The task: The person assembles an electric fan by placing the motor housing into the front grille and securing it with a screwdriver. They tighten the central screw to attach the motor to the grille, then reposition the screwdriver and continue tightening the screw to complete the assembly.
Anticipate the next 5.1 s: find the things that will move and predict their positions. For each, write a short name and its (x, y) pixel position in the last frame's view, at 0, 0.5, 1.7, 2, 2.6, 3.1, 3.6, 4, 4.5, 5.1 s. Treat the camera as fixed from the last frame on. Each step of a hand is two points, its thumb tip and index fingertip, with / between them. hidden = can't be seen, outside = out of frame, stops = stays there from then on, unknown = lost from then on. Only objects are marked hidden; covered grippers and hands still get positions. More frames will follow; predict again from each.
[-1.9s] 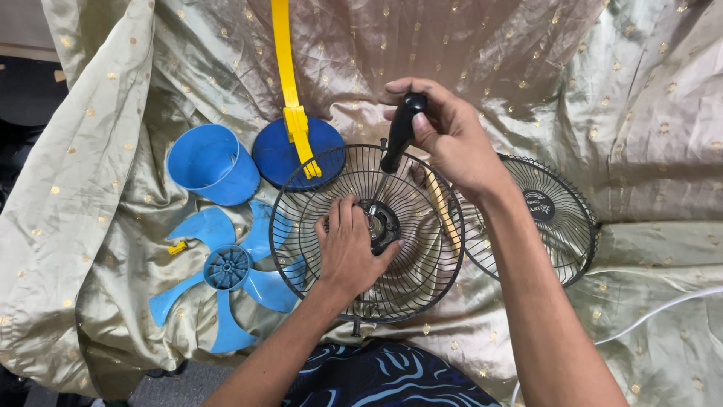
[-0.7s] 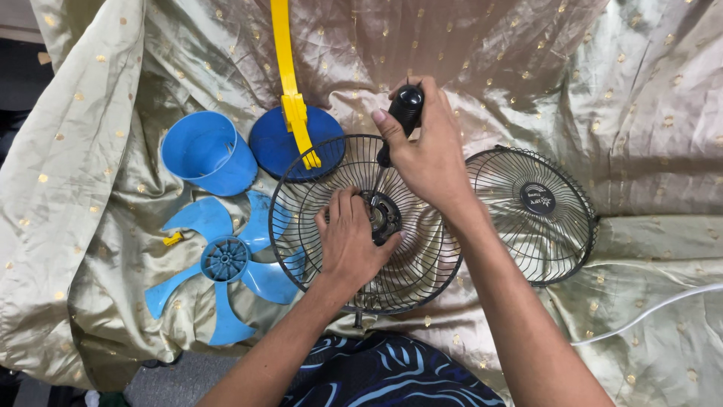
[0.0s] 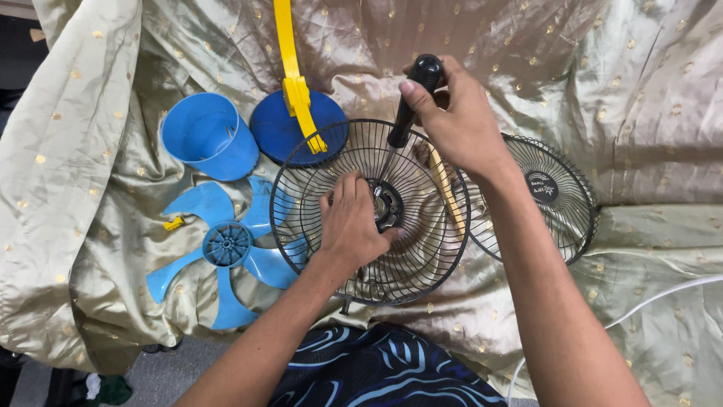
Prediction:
black-handled screwdriver: (402, 127) (398, 130) (396, 147) (390, 125) (384, 120) (382, 128) (380, 135) (389, 125) (393, 123) (383, 136)
left hand: (398, 234)/(363, 184) (401, 224)/(360, 181) (389, 214)/(368, 207) (383, 210)/(366, 202) (382, 209)/(363, 181) (382, 212)/(362, 185) (385, 208)/(364, 180) (383, 209)/(368, 186) (382, 208)/(369, 196) (390, 201)/(373, 192)
right hand: (403, 84)/(414, 71) (387, 89)/(406, 61) (386, 72)/(411, 106) (398, 30)/(390, 61) (380, 20)/(373, 61) (379, 29)/(372, 65) (407, 15)/(376, 84) (404, 18)/(378, 65) (388, 13)/(377, 55) (357, 58)/(351, 86)

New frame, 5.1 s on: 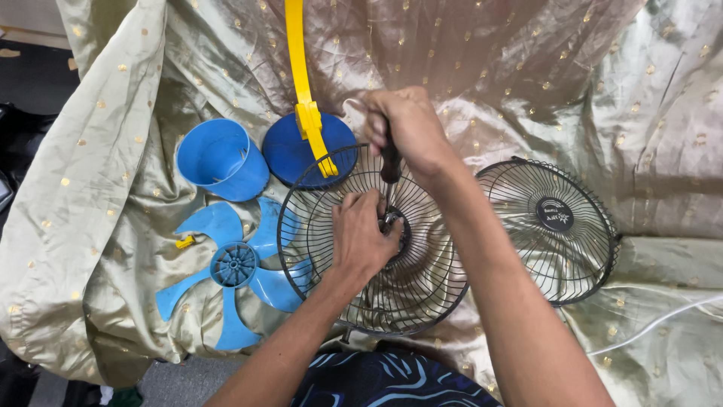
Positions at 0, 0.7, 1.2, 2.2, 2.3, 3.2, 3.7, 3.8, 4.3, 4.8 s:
black-handled screwdriver: (391, 165) (396, 160) (401, 168) (400, 170) (396, 168) (397, 169) (392, 169) (397, 169) (399, 169) (408, 168)
left hand: (397, 225)/(380, 216) (387, 221)/(380, 206) (401, 230)/(383, 205) (382, 218)/(375, 197) (384, 218)/(377, 196) (408, 225)/(377, 199) (393, 223)/(370, 197) (399, 224)/(374, 190) (398, 225)/(373, 203) (397, 222)/(381, 202)
right hand: (367, 90)/(360, 116) (380, 77)/(376, 112) (415, 84)/(400, 112) (404, 82)/(390, 112) (386, 90)/(385, 129) (388, 92)/(383, 126) (377, 100)/(377, 127) (387, 98)/(386, 121) (392, 101)/(388, 122) (399, 107)/(399, 115)

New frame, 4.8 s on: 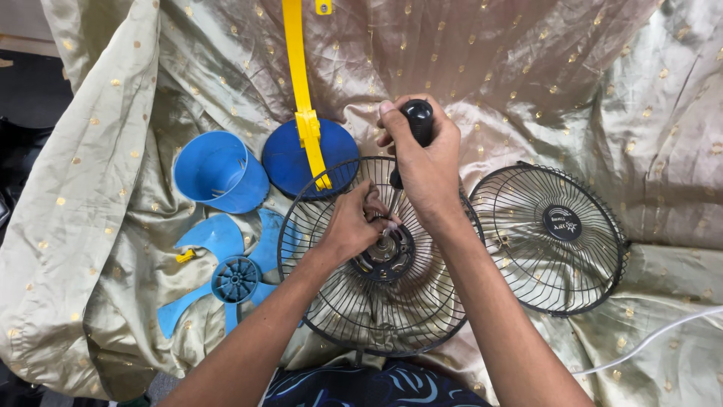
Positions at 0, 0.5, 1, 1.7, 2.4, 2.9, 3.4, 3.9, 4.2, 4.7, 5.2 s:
black-handled screwdriver: (400, 171) (393, 168) (392, 164) (382, 155) (476, 159) (436, 186) (466, 248) (464, 263) (467, 262) (475, 268) (465, 279)
black wire fan grille with motor hub: (382, 253) (378, 250) (376, 250) (364, 253) (375, 252) (375, 252) (375, 252) (378, 249) stops
left hand: (394, 223)/(377, 203) (392, 222)/(373, 200) (401, 228)/(370, 203) (382, 211)/(365, 191) (369, 180)/(346, 171) (397, 202)/(399, 163) (405, 215)/(395, 200) (401, 271)/(361, 236) (399, 261)/(361, 227) (407, 267)/(360, 212) (417, 280)/(359, 216)
right hand: (386, 108)/(388, 115) (374, 107)/(380, 108) (377, 101)/(381, 103) (365, 90)/(372, 93) (448, 58)/(460, 76) (398, 188)/(402, 179) (413, 202)/(416, 203) (414, 217)/(414, 212) (424, 208)/(423, 206) (431, 214)/(432, 216) (416, 235)/(417, 228)

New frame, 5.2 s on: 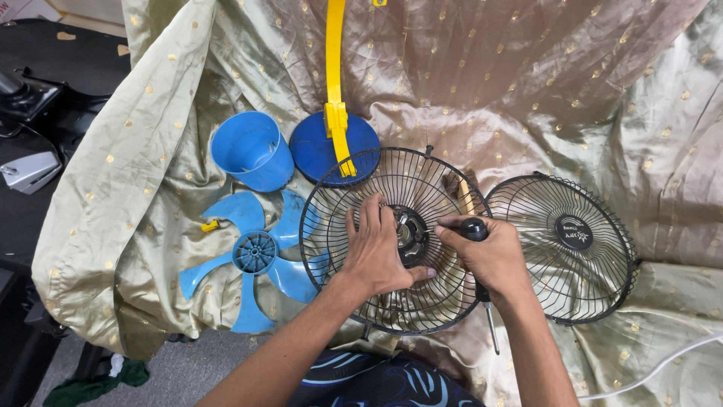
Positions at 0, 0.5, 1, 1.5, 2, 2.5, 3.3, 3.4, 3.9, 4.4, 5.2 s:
black-handled screwdriver: (482, 279) (477, 280) (464, 236) (479, 241) (475, 234) (475, 223) (450, 237) (444, 239) (437, 244) (430, 247) (416, 232)
left hand: (434, 278)/(384, 210) (431, 281)/(382, 207) (430, 284)/(381, 207) (432, 281)/(382, 211) (435, 282)/(384, 209) (433, 280)/(385, 205) (432, 284)/(388, 206) (432, 284)/(389, 208) (421, 290)/(393, 212) (419, 294)/(395, 213) (430, 282)/(391, 208)
right hand: (439, 232)/(440, 226) (435, 231)/(437, 231) (439, 234)/(444, 227) (452, 238)/(455, 231) (447, 232)/(452, 227) (448, 223)/(456, 216) (431, 240)/(433, 230) (429, 243)/(432, 233) (426, 246)/(431, 240) (422, 259)/(428, 251) (426, 255)/(422, 232)

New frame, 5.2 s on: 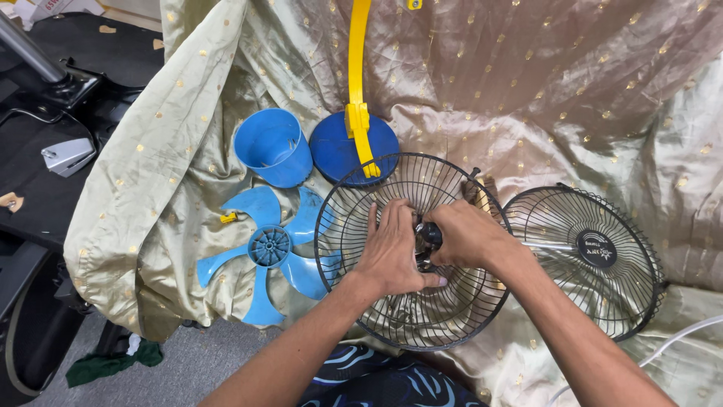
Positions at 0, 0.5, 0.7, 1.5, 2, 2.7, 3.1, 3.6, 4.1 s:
black-handled screwdriver: (432, 235) (432, 236) (438, 234) (479, 234) (461, 236) (468, 233) stops
left hand: (443, 286)/(408, 209) (444, 287)/(412, 206) (444, 287)/(412, 208) (444, 280)/(408, 208) (441, 278)/(406, 212) (436, 279)/(408, 206) (437, 276)/(406, 204) (447, 257)/(402, 208) (437, 268)/(401, 209)
right hand: (441, 259)/(437, 235) (438, 258)/(432, 231) (435, 254)/(436, 231) (451, 243)/(459, 229) (437, 245)/(445, 234) (443, 244)/(455, 235) (451, 241)/(458, 232) (446, 245)/(454, 232) (442, 245)/(451, 232)

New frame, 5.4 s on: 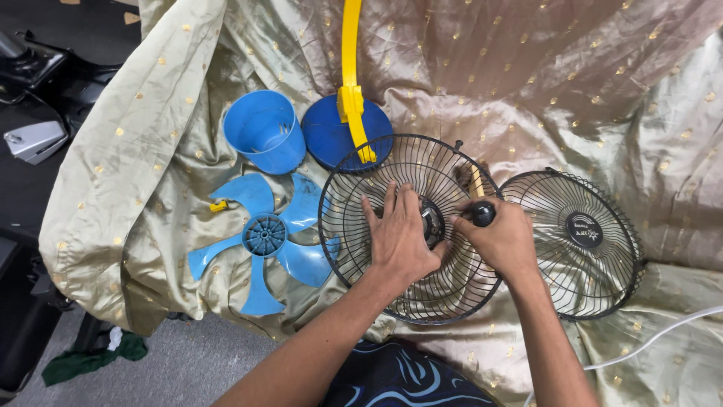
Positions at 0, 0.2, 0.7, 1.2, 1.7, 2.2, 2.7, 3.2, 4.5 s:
black-handled screwdriver: (482, 215) (488, 214) (467, 223) (465, 223) (482, 224) (471, 225) (466, 225) (464, 223) (448, 225)
right hand: (454, 219)/(464, 211) (457, 215)/(468, 208) (447, 225)/(448, 214) (446, 225)/(452, 213) (458, 222)/(466, 215) (448, 226)/(452, 215) (445, 230)/(448, 219) (440, 229)/(444, 219) (440, 230)/(442, 226)

